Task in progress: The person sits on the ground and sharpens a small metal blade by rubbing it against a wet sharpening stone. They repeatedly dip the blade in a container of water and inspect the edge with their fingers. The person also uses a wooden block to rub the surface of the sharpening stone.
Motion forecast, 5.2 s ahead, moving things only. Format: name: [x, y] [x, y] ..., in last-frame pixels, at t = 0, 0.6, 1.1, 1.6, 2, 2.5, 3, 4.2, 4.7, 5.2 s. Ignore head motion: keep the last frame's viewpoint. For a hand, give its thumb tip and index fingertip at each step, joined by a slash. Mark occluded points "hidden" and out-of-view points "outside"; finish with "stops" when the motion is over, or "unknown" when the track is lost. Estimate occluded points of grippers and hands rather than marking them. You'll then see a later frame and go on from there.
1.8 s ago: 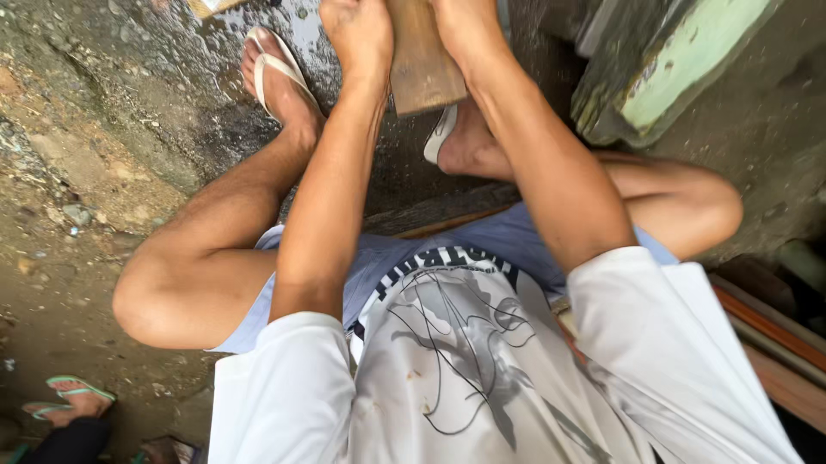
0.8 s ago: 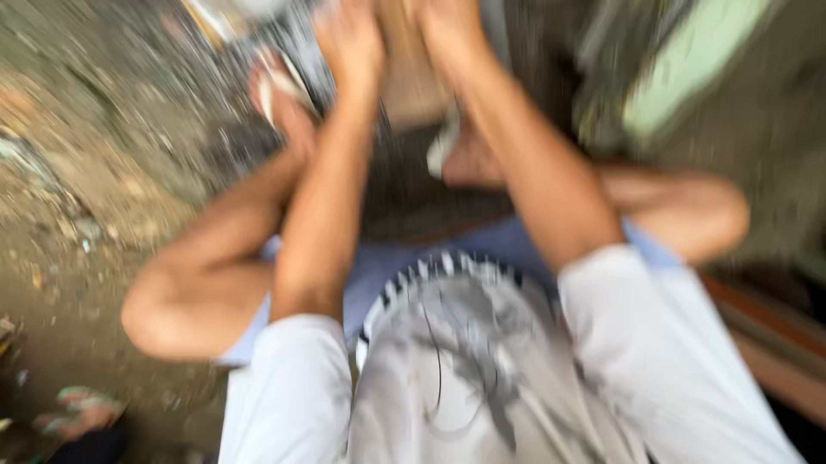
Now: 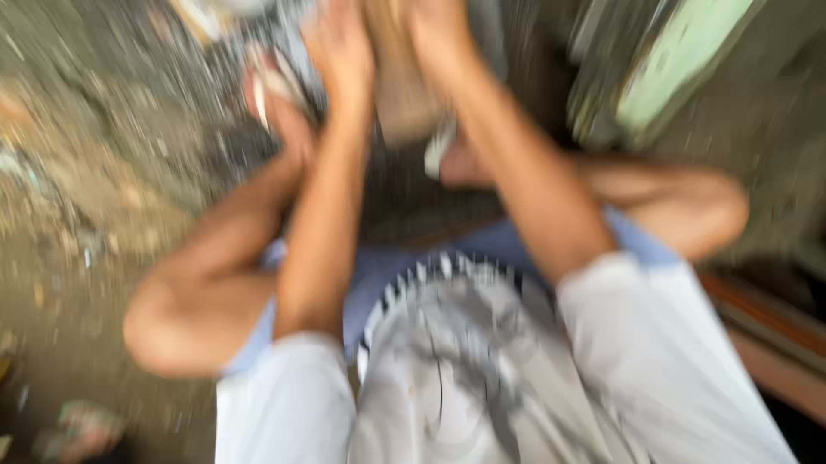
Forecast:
flat rectangular wooden block: [403, 71] [417, 104] [421, 94] [437, 138] [428, 110] [412, 79] [419, 131] [411, 37] [427, 100] [434, 133]
small slotted metal blade: [407, 54] [404, 28] [407, 10] [419, 65] [413, 30] [405, 43] [396, 56] hidden [411, 20] [410, 55]
left hand: [372, 85]/[368, 81] [379, 68]/[373, 60] [383, 49]/[380, 36] outside [392, 57]/[376, 35] [371, 71]/[376, 82] [363, 46]/[364, 29] [367, 38]/[363, 27] [386, 53]/[383, 44] [386, 59]/[378, 40]
right hand: [420, 78]/[408, 63] [435, 70]/[423, 58] [437, 59]/[428, 21] [436, 73]/[439, 30] [430, 57]/[439, 13] [426, 129]/[425, 101] [406, 50]/[413, 8] [424, 108]/[428, 77] [430, 56]/[435, 15] [422, 58]/[432, 12]

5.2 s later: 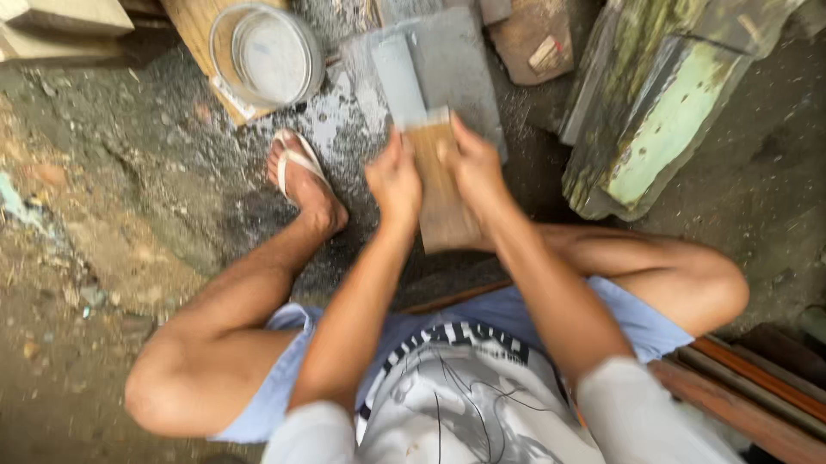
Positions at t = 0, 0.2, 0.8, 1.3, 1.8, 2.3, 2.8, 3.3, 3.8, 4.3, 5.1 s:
flat rectangular wooden block: [443, 184] [432, 138] [487, 297] [486, 338] [496, 149] [486, 142] [491, 137] [487, 149] stops
small slotted metal blade: [423, 119] [432, 143] [470, 249] [391, 266] [254, 80] [286, 50] [294, 40] [262, 75] [424, 262] [465, 317] [444, 340]
left hand: [402, 122]/[396, 107] [391, 99]/[385, 83] [430, 299]/[424, 262] [338, 275]/[341, 275] [222, 76]/[220, 69] [277, 39]/[272, 29] [288, 44]/[287, 38] [251, 66]/[249, 66] [360, 249]/[361, 241] [454, 335]/[429, 336] [423, 342]/[405, 331]
right hand: [434, 121]/[443, 85] [438, 140]/[442, 101] [499, 292]/[519, 235] [489, 330]/[485, 280] [508, 131]/[518, 99] [496, 120]/[507, 89] [508, 121]/[530, 86] [524, 164]/[527, 134] [462, 298]/[453, 268] [484, 316]/[483, 300] [480, 335]/[472, 328]

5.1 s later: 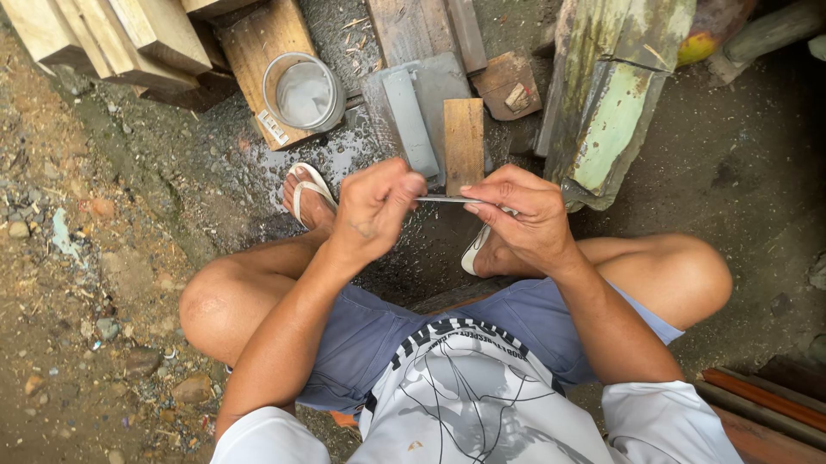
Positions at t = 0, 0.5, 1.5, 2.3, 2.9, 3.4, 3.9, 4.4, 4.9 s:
small slotted metal blade: [447, 200] [427, 186] hidden [484, 79] [558, 126] [493, 227] [442, 163] [449, 156] [441, 151]
left hand: [432, 181]/[418, 196] [347, 151]/[373, 176] [255, 127]/[242, 123] [323, 89]/[323, 94] [316, 107]/[308, 102] [451, 217]/[461, 207] [451, 186]/[452, 172] [426, 169]/[423, 136] [341, 118]/[382, 111]
right hand: [474, 208]/[466, 191] [460, 195]/[449, 173] [341, 111]/[341, 101] [506, 84]/[505, 75] [583, 146]/[591, 130] [519, 220]/[515, 218] [473, 211]/[474, 181] [478, 174]/[483, 163] [469, 168]/[471, 159]

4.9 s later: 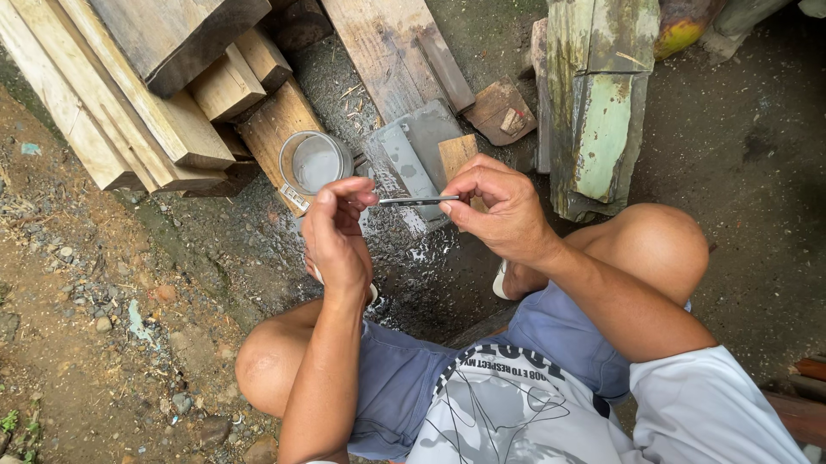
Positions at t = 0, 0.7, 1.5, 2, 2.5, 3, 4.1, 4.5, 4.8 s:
left hand: [329, 191]/[361, 178] [402, 206]/[400, 195] [427, 207]/[380, 176] [432, 206]/[376, 170] [427, 205]/[377, 171] [416, 202]/[392, 179] [412, 201]/[402, 196] stops
right hand: [446, 209]/[446, 201] [447, 201]/[441, 189] [444, 202]/[443, 191] [439, 205]/[438, 193] [440, 206]/[439, 195] [446, 203]/[447, 194] [448, 194]/[446, 196] [452, 193]/[447, 193] [460, 197]/[450, 191]

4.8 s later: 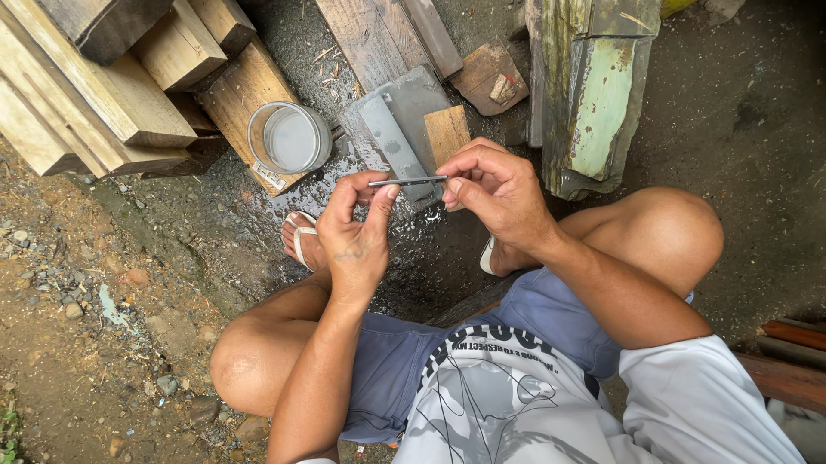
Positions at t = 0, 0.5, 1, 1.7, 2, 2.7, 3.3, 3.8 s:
small slotted metal blade: [408, 180] [407, 183] [408, 192] [422, 204] [432, 202] [433, 196] [438, 192] [444, 175]
left hand: [394, 188]/[384, 179] [396, 189]/[388, 174] [396, 194]/[385, 177] [397, 206]/[395, 195] [380, 208]/[400, 192] [401, 185]/[410, 189] [403, 178]/[416, 181] [441, 204]/[434, 201]
right hand: [454, 183]/[442, 176] [447, 197]/[442, 185] [453, 196]/[445, 188] [472, 198]/[455, 189] [472, 196]/[467, 188] [466, 198]/[465, 189] [462, 210]/[458, 200] [459, 205]/[460, 198]

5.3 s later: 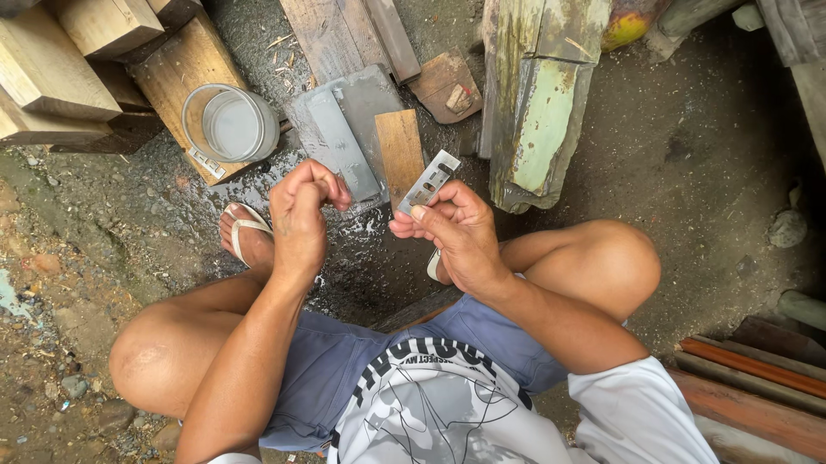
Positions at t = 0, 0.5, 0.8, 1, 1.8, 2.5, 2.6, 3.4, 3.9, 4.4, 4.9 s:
small slotted metal blade: [429, 184] [416, 196] [405, 206] [398, 213] [415, 203] [508, 145] [509, 141] [517, 147] [482, 175] [412, 148] [426, 146]
narrow brown sharpening stone: [392, 36] [392, 36] [392, 36] [392, 36] [391, 20] [390, 10] [385, 9] [386, 39] [392, 137] [391, 143] [407, 138]
left hand: [316, 191]/[331, 203] [335, 176]/[347, 202] [368, 194]/[375, 191] [379, 204]/[381, 201] [380, 182]/[390, 192] [416, 37]/[380, 20] [418, 39]/[373, 15] [396, 34]/[344, 11] [410, 151]/[364, 114] [414, 197]/[382, 167] [251, 113]/[259, 124]
right hand: [419, 210]/[423, 207] [411, 222]/[415, 219] [406, 230]/[409, 226] [401, 238]/[404, 235] [416, 207]/[420, 202] [515, 144]/[510, 141] [515, 142]/[509, 140] [525, 146]/[516, 139] [481, 166]/[479, 161] [409, 145]/[406, 124] [421, 147]/[417, 130]

